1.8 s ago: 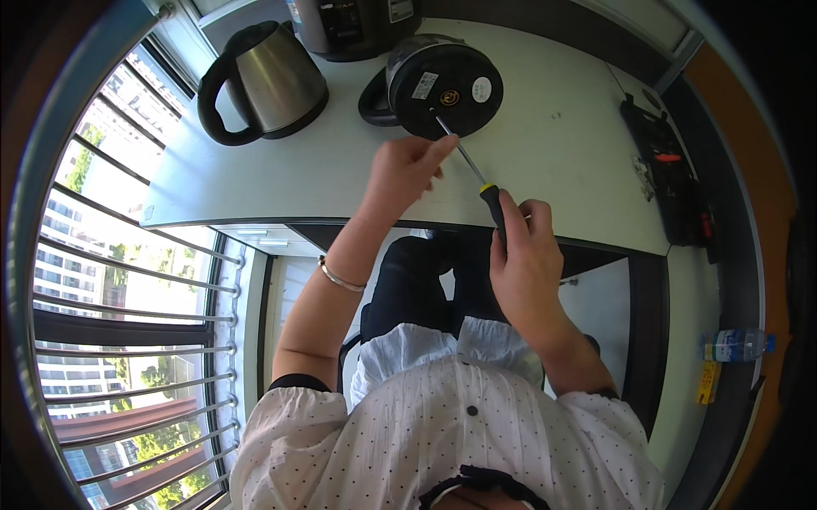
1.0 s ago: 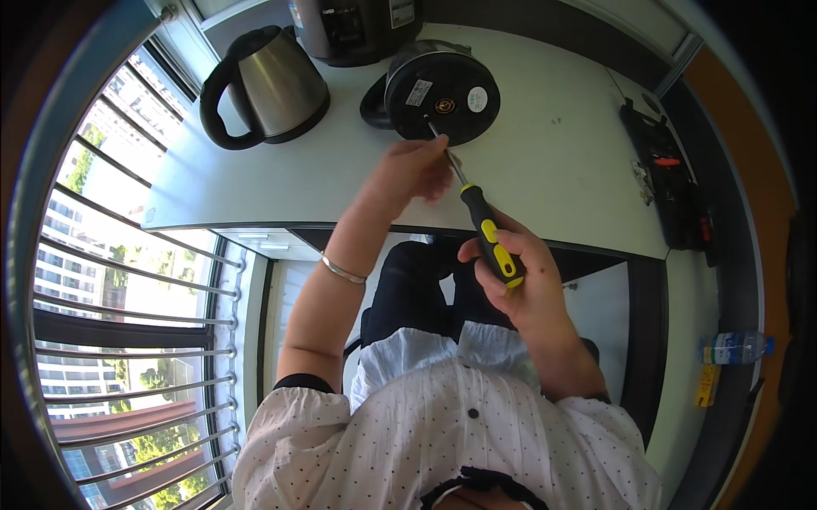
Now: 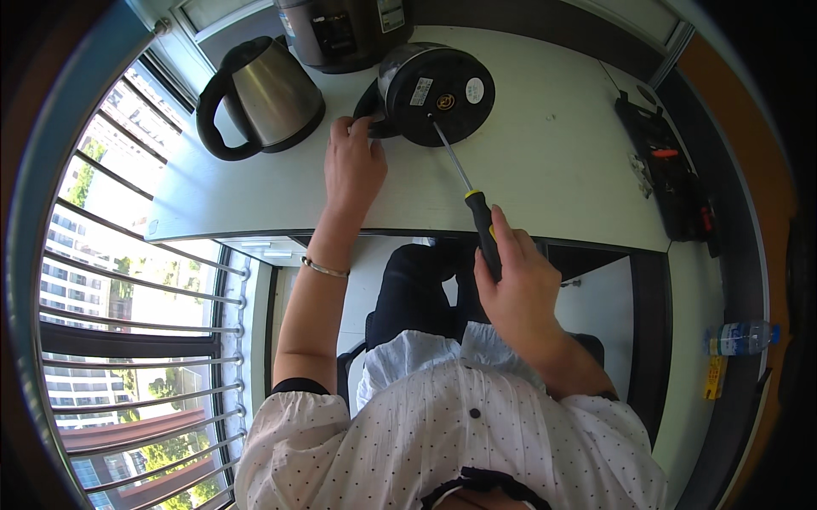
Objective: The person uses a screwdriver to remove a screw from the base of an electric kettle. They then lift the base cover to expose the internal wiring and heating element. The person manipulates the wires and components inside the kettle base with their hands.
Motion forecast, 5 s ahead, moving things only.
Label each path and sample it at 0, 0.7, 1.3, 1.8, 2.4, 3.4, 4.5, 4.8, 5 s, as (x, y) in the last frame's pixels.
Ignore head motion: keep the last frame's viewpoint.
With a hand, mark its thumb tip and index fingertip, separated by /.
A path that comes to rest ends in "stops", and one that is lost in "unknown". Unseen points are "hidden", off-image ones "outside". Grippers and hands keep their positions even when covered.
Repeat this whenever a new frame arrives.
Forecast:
black and yellow screwdriver: (475, 199) (468, 198) (457, 201) (452, 202) (445, 200) (435, 202) (472, 226) (491, 228) (508, 221)
small metal screw: (430, 116) (425, 119) (423, 118) (419, 117) (416, 118) (410, 118) hidden hidden hidden
left hand: (376, 136)/(365, 118) (448, 141)/(454, 161) (442, 138)/(448, 155) (438, 137)/(441, 158) (427, 136)/(440, 153) (416, 134)/(429, 150) (411, 124)/(397, 120) stops
right hand: (485, 255)/(497, 208) (504, 238)/(480, 209) (461, 255)/(478, 207) (453, 256)/(451, 229) (462, 251)/(443, 237) (443, 251)/(436, 232) (469, 282)/(479, 249) (487, 282)/(497, 250) (501, 275)/(513, 243)

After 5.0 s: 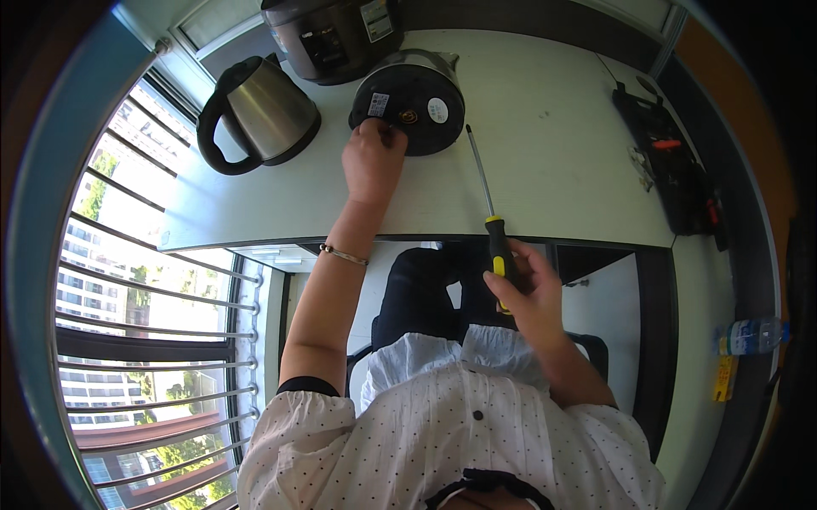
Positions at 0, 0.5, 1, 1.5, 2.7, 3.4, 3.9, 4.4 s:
black and yellow screwdriver: (494, 223) (575, 183) (585, 154) stops
steel electric kettle body with wiring: (414, 60) (414, 60) (414, 60) (414, 60) (414, 60) (418, 67) (430, 83) (438, 90)
small metal screw: hidden (475, 167) (508, 138) (530, 119) hidden hidden hidden hidden
left hand: (395, 130)/(385, 132) (476, 173)/(470, 167) (518, 135)/(512, 133) (530, 125)/(520, 120) (465, 170)/(463, 141) (457, 125)/(369, 70) (457, 136)/(357, 77) (457, 146)/(368, 74)
right hand: (488, 277)/(501, 245) (572, 226)/(586, 200) (592, 184)/(597, 169) (588, 183)/(601, 169) (519, 156)/(529, 134) (470, 54)/(476, 68) (461, 61)/(450, 56) (473, 67)/(459, 59)

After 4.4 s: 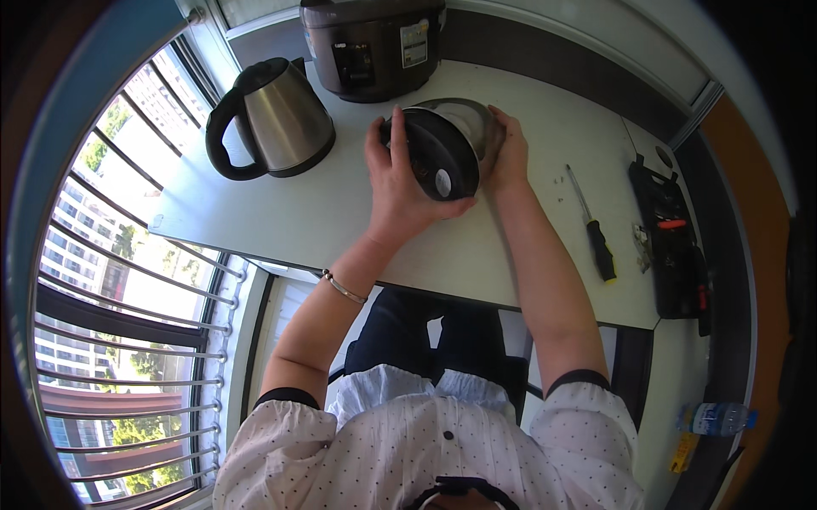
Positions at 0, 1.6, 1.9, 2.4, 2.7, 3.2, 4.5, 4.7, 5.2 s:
steel electric kettle body with wiring: (460, 133) (456, 147) (462, 149) (474, 150) (478, 150) (481, 150) (476, 153) (474, 155) (456, 154)
round black kettle base cover: (431, 157) (373, 203) (370, 208) (366, 212) (364, 213) (361, 214) (389, 232) (401, 238) (400, 238)
left hand: (469, 203)/(396, 110) (407, 251)/(325, 178) (401, 255)/(327, 181) (396, 257)/(330, 184) (392, 253)/(332, 183) (382, 247)/(334, 184) (362, 230)/(359, 214) (364, 236)/(357, 228) (411, 142)/(411, 95)
right hand: (501, 117)/(488, 105) (512, 117)/(503, 117) (514, 116)/(502, 116) (516, 117)/(497, 115) (515, 115)/(496, 115) (515, 115)/(496, 117) (512, 111)/(490, 114) (512, 110)/(487, 112) (511, 105)/(481, 112)

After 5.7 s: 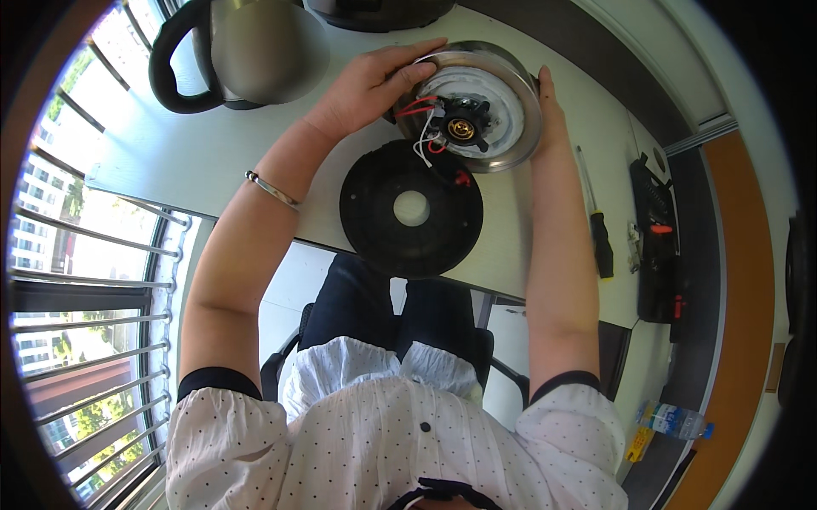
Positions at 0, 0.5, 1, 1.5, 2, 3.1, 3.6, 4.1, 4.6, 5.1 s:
steel electric kettle body with wiring: (468, 110) (463, 106) (458, 102) (459, 99) (461, 98) (467, 94) (459, 91) stops
left hand: (432, 73)/(443, 45) (421, 64)/(425, 43) (413, 60)/(413, 44) (421, 60)/(407, 57) (429, 67)/(404, 67) (425, 59)/(402, 59) (415, 55)/(395, 53) stops
right hand: (543, 71)/(505, 74) (534, 67)/(503, 74) (541, 97)/(552, 95) (520, 111)/(531, 106) (528, 109)/(529, 101) (507, 118)/(515, 101) (494, 122)/(501, 122) (443, 156)/(451, 134) (437, 165)/(447, 132) (433, 169)/(444, 134)

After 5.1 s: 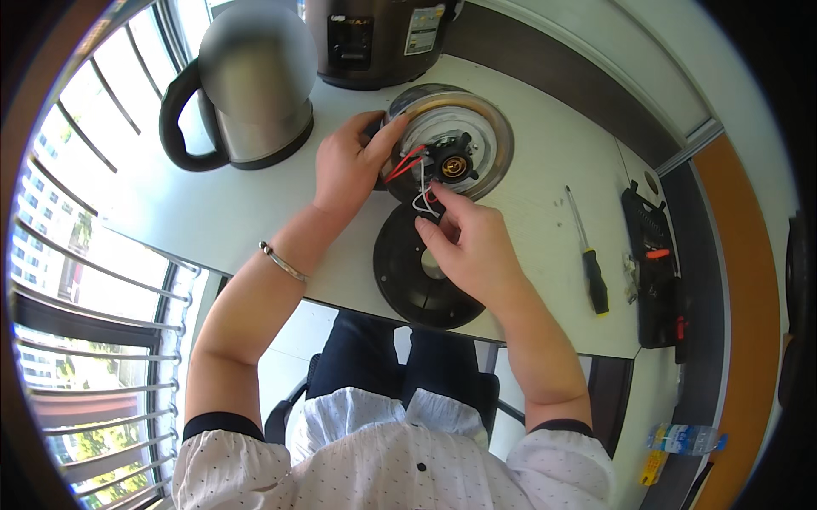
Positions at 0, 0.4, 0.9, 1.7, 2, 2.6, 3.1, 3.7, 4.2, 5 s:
left hand: (401, 123)/(383, 120) (389, 124)/(373, 117) (383, 123)/(371, 117) (379, 121)/(370, 120) (381, 124)/(369, 118) (395, 135)/(377, 121) (401, 139)/(382, 121) (403, 143)/(382, 120) (404, 144)/(382, 120) (415, 146)/(387, 120)
right hand: (422, 227)/(431, 192) (418, 226)/(428, 191) (415, 225)/(426, 201) (420, 219)/(429, 212) (459, 191)/(459, 195) (484, 172)/(485, 168) (484, 171)/(486, 168) (485, 171)/(489, 169) stops

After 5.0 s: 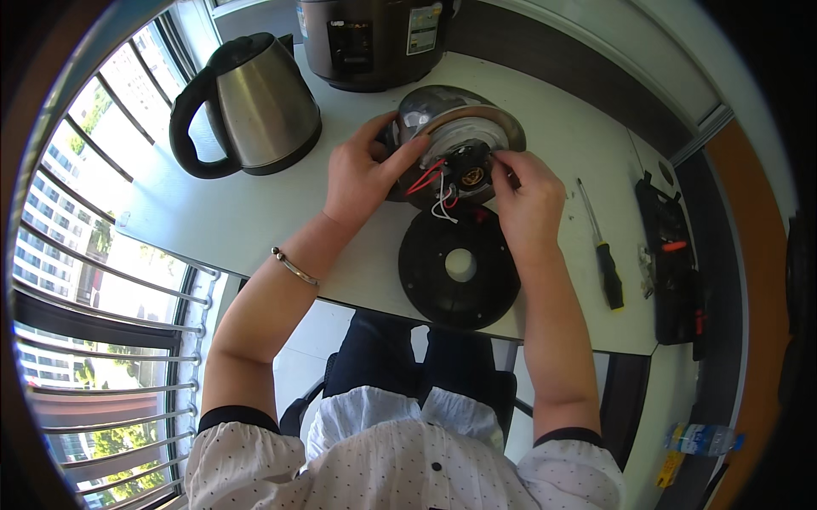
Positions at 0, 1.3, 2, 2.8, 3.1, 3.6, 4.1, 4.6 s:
left hand: (421, 145)/(394, 120) (425, 157)/(391, 118) (419, 159)/(392, 116) (420, 161)/(392, 117) (426, 163)/(396, 118) (428, 166)/(396, 116) (427, 165)/(397, 116) (419, 158)/(391, 117)

